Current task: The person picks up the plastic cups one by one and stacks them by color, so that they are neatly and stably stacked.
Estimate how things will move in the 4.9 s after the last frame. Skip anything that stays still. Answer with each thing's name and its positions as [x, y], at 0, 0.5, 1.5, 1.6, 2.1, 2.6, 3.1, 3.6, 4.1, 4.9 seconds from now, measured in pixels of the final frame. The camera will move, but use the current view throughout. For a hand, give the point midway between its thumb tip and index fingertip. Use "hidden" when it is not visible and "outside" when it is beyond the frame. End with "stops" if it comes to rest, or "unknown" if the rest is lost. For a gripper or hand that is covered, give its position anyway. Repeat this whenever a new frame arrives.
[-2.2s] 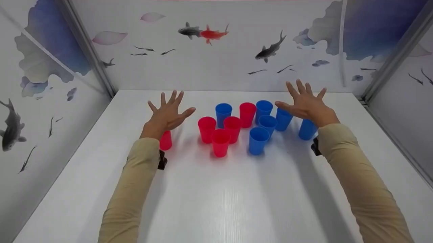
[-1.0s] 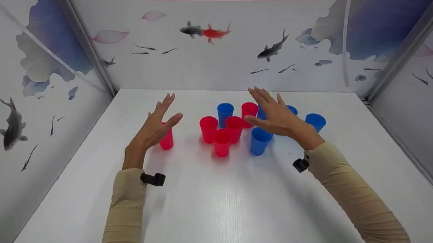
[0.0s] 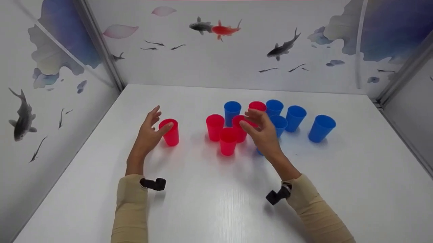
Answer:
red plastic cup: [228, 142] [228, 142] [227, 142] [227, 142] [227, 139] [222, 124] [204, 114] [189, 106] [175, 107] [167, 122]
left hand: [170, 117] [172, 121] [175, 125] stops
right hand: [247, 119] [236, 132] [231, 138] [231, 138] [232, 134] [227, 121] [209, 109] [193, 101] [180, 101] [173, 114]

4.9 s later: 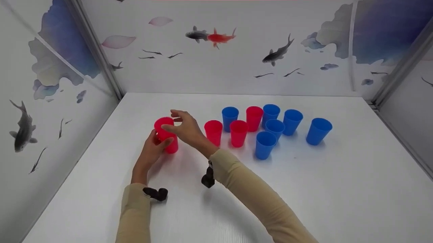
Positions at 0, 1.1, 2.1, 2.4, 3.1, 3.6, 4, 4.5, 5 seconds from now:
red plastic cup: [213, 132] [213, 132] [213, 132] [213, 132] [213, 132] [211, 133] [208, 127] [197, 111] [173, 107]
right hand: [171, 120] [209, 116] [209, 120] [212, 122] [215, 127] [214, 130] [211, 123] [199, 107] [177, 104]

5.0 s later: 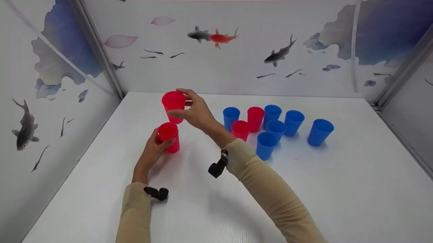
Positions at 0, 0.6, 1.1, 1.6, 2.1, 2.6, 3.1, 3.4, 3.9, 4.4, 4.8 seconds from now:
red plastic cup: [175, 107] [165, 121] [168, 129] stops
red plastic cup: [240, 131] [240, 131] [240, 131] [240, 131] [240, 131] [240, 131] [240, 131] [240, 134] [240, 131] [237, 117] [226, 109]
right hand: [178, 104] [169, 118] [178, 117] [206, 115] [235, 108] [246, 114] [245, 122] [243, 127] [242, 124] [238, 109] [227, 101]

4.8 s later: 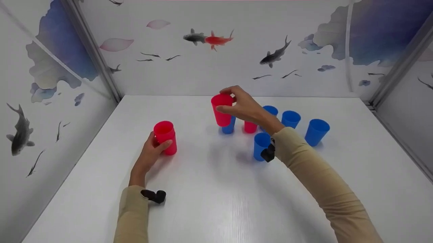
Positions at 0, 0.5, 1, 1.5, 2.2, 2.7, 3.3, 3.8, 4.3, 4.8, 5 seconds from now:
red plastic cup: [222, 110] [195, 118] [177, 117] [162, 114] [162, 119] [163, 128] stops
right hand: [223, 102] [197, 110] [178, 111] [164, 108] [165, 113] [174, 112] [209, 101] [238, 102] [254, 104] [255, 109] [255, 110]

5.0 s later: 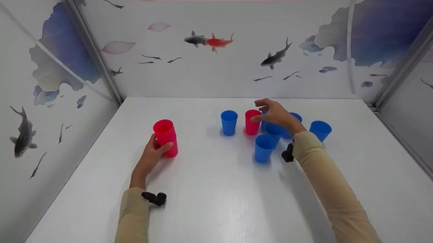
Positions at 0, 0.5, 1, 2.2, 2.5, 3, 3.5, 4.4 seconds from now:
red plastic cup: [252, 122] [252, 122] [252, 121] [229, 106] [215, 104] [190, 103] [168, 108] [162, 126]
right hand: [256, 112] [256, 115] [255, 115] [229, 99] [216, 96] [191, 96] [169, 102] [171, 101]

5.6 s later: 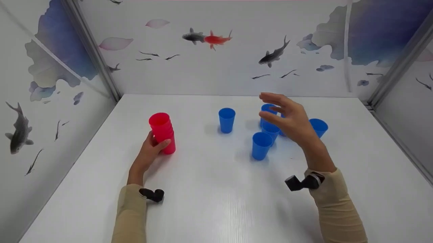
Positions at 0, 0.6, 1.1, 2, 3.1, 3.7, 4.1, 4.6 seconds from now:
blue plastic cup: [319, 128] [319, 128] [319, 128] [319, 128] [307, 131] [306, 132] hidden hidden
left hand: [170, 135] [171, 136] [170, 136] [170, 135] [170, 135] [157, 122] [148, 111] [159, 109]
right hand: [263, 104] [303, 102] [318, 106] unknown

